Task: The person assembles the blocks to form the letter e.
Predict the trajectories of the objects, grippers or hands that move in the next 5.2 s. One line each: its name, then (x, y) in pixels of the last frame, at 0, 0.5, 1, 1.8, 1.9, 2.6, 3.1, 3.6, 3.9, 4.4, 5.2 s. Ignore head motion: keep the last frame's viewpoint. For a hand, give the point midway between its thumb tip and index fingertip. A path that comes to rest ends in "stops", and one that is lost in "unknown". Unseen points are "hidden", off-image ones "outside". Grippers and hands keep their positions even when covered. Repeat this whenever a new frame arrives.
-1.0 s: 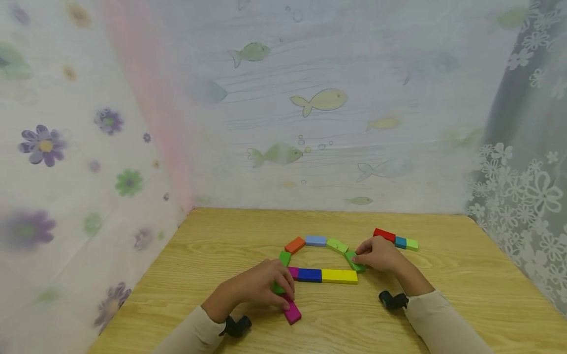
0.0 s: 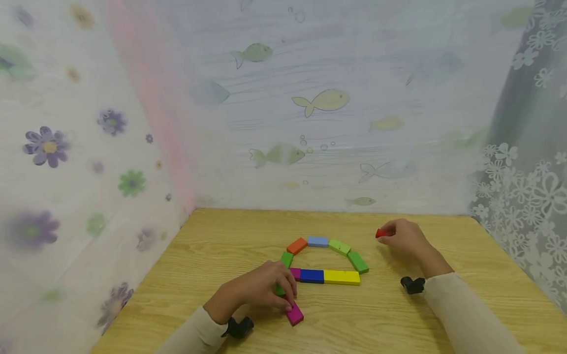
red rectangular block: (382, 233) (385, 235) (385, 235) (378, 241) (375, 244) (357, 262) (336, 290) (321, 321) (318, 327) stops
right hand: (376, 235) (384, 237) (384, 238) (376, 246) (373, 249) (355, 267) (334, 294) (320, 325) (317, 331) (313, 331) unknown

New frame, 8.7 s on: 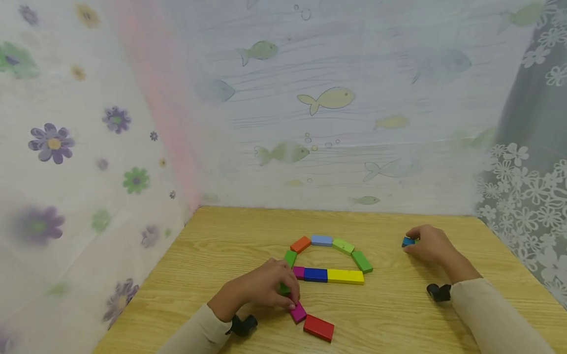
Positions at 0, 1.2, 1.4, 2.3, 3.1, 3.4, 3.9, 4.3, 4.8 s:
small teal block: (408, 242) (393, 249) (385, 259) (357, 328) (344, 336) stops
right hand: (403, 242) (387, 251) (379, 262) (353, 330) (338, 339) (336, 338) stops

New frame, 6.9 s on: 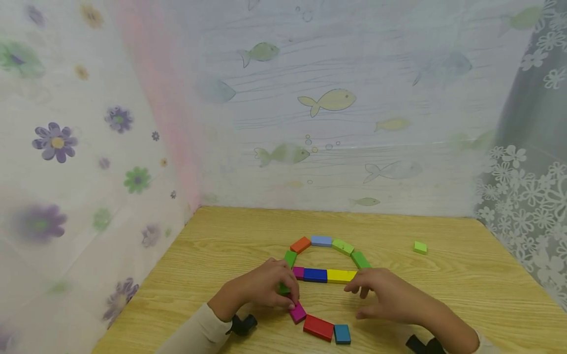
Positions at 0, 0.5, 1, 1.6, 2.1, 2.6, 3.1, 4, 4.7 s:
small lime green block: (421, 248) hidden hidden (419, 244) (412, 243) (401, 256) (388, 274) (367, 322) (357, 331)
right hand: (347, 304) (376, 259) (401, 244) (411, 243) (402, 243) (392, 256) (382, 275) (362, 325) (351, 334)

